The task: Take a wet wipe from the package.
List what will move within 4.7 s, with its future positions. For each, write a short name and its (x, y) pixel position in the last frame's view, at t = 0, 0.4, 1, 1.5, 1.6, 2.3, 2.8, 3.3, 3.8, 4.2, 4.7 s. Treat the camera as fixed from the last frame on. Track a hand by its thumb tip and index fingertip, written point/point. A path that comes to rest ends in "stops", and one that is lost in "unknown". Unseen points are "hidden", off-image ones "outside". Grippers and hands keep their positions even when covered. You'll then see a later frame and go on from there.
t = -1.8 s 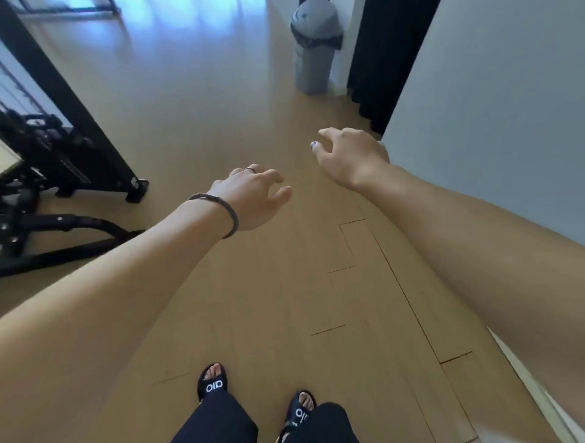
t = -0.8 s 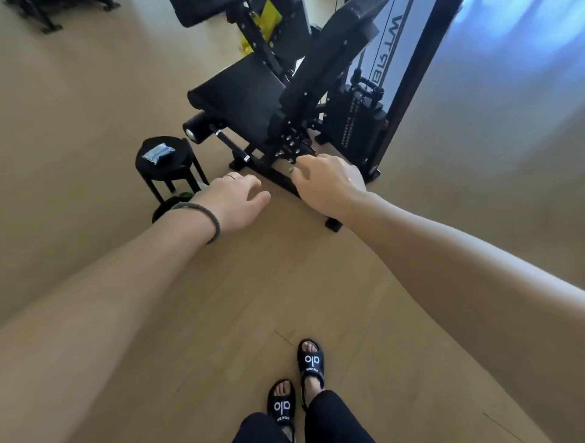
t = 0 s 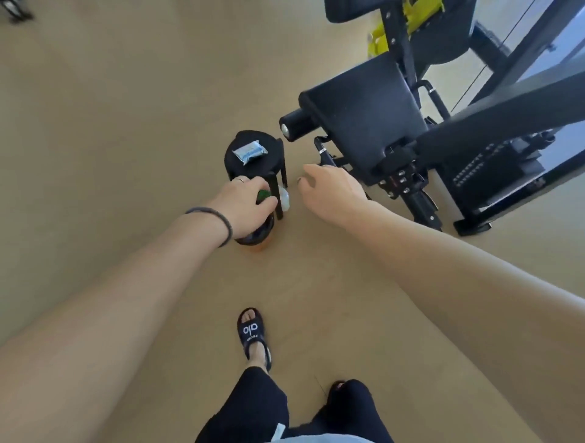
left hand: (274, 194)/(269, 184) (214, 133)/(215, 125) (242, 139)/(239, 127) (247, 156)/(247, 144) (242, 153)/(246, 143) (257, 145)/(249, 146) (253, 142)/(248, 148) (249, 141)/(247, 147) (248, 142)/(245, 147) (247, 141)/(245, 146) (240, 139)/(240, 144)
right hand: (303, 176)/(306, 182) (242, 125)/(248, 124) (254, 128)/(256, 129) (259, 143)/(259, 145) (260, 143)/(258, 149) (261, 143)/(257, 152) (259, 144)/(256, 151) (256, 144)/(256, 151) (252, 145)/(258, 146) (258, 140)/(259, 147) (257, 140)/(261, 144)

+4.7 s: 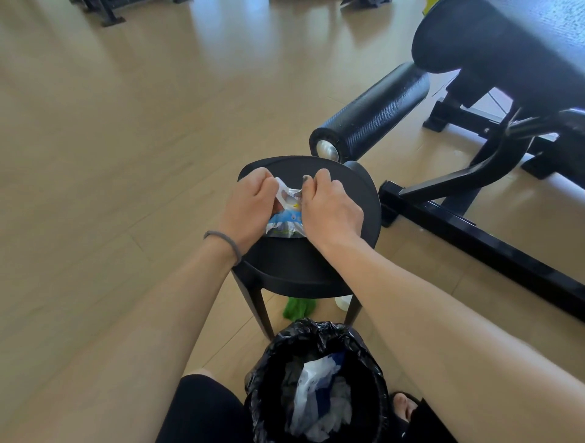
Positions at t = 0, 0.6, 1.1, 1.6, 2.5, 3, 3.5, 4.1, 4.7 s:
white wet wipe: hidden hidden hidden hidden hidden hidden hidden (280, 172) (288, 193)
left hand: (267, 182)/(271, 195) (247, 182)/(246, 194) (262, 185)/(278, 197) (293, 196)/(292, 202) (278, 197)/(273, 199) (284, 194)/(276, 199) (273, 183)/(275, 187) (274, 152)/(275, 163) (290, 193)/(285, 185)

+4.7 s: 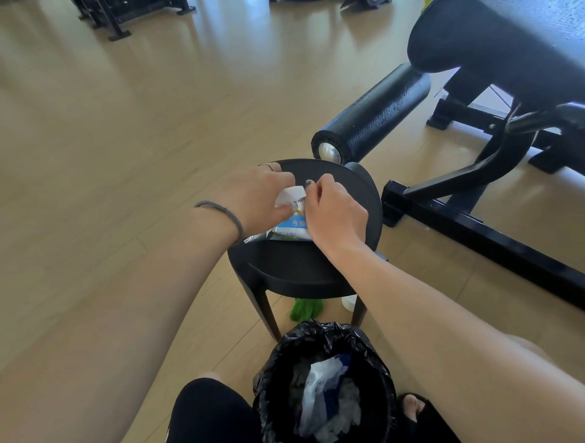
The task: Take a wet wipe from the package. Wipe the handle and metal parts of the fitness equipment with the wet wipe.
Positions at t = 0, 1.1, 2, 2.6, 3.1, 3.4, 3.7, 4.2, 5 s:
white wet wipe: (289, 195) (230, 183) (252, 259) (307, 154) hidden hidden hidden hidden hidden
left hand: (291, 195)/(286, 188) (241, 138)/(232, 156) (290, 217)/(308, 190) (304, 112)/(309, 116) unknown
right hand: (313, 181)/(319, 192) (314, 178)/(319, 192) (312, 215)/(308, 191) (332, 93)/(317, 130) unknown

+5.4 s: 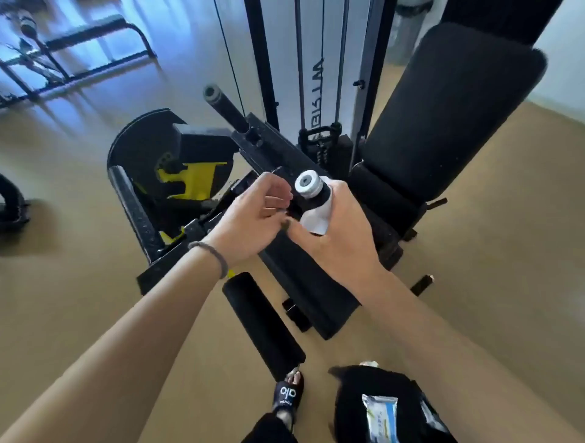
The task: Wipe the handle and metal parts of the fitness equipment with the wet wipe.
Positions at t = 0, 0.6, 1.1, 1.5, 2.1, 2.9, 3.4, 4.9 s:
white wet wipe: (317, 213) (335, 211) (338, 213) (331, 208) (309, 187) (382, 225) (382, 228) (358, 211)
left hand: (276, 214)/(290, 194) (301, 134)/(318, 152) (338, 147)/(346, 167) (292, 126)/(331, 156) (281, 155)/(321, 178) (312, 142)/(341, 180) (316, 157)/(326, 190) (314, 158)/(330, 187)
right hand: (282, 220)/(311, 190) (310, 193)/(324, 208) (316, 194)/(320, 204) (314, 202)/(317, 202) (304, 149)/(302, 174) (399, 197)/(378, 212) (334, 247)/(382, 214) (358, 181)/(336, 201)

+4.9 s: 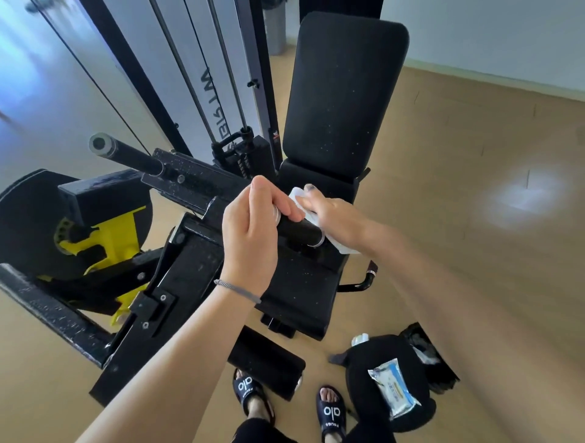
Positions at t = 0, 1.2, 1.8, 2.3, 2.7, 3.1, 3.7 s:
white wet wipe: (315, 217) (282, 201) (271, 200) (310, 216) (304, 219) (308, 251) (272, 236)
left hand: (261, 186)/(291, 212) (270, 226)/(277, 202) (259, 221)/(261, 208) (293, 229)/(295, 224) (292, 239)/(293, 233) (302, 256)/(302, 262) (277, 234)/(283, 243)
right hand: (306, 189)/(289, 214) (329, 182)/(288, 194) (337, 202)/(314, 206) (342, 201)/(315, 209) (345, 199)/(316, 204) stops

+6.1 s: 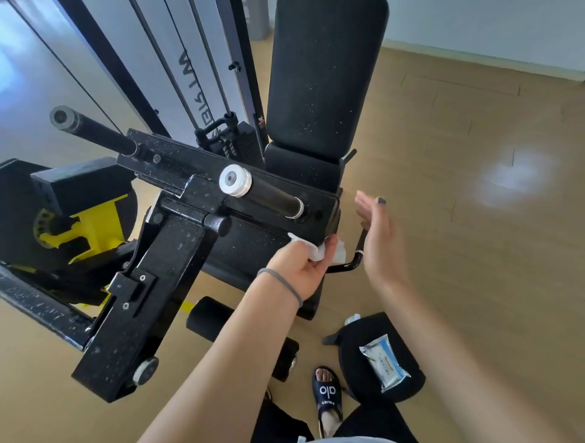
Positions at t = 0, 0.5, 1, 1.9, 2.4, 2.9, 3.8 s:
white wet wipe: (318, 248) (325, 247) (309, 237) (330, 225) (327, 200) (305, 192) (249, 173)
left hand: (323, 253)/(325, 235) (339, 262)/(344, 252) (321, 245)/(331, 239) (261, 162)/(264, 159) (262, 162)/(269, 166) (262, 164)/(269, 168) (258, 196)/(243, 176)
right hand: (380, 200)/(356, 191) (349, 254)/(332, 236) (322, 253)/(332, 225) (341, 199)/(332, 205) (346, 186)/(316, 186) (302, 164)/(284, 177) (270, 141)/(240, 165)

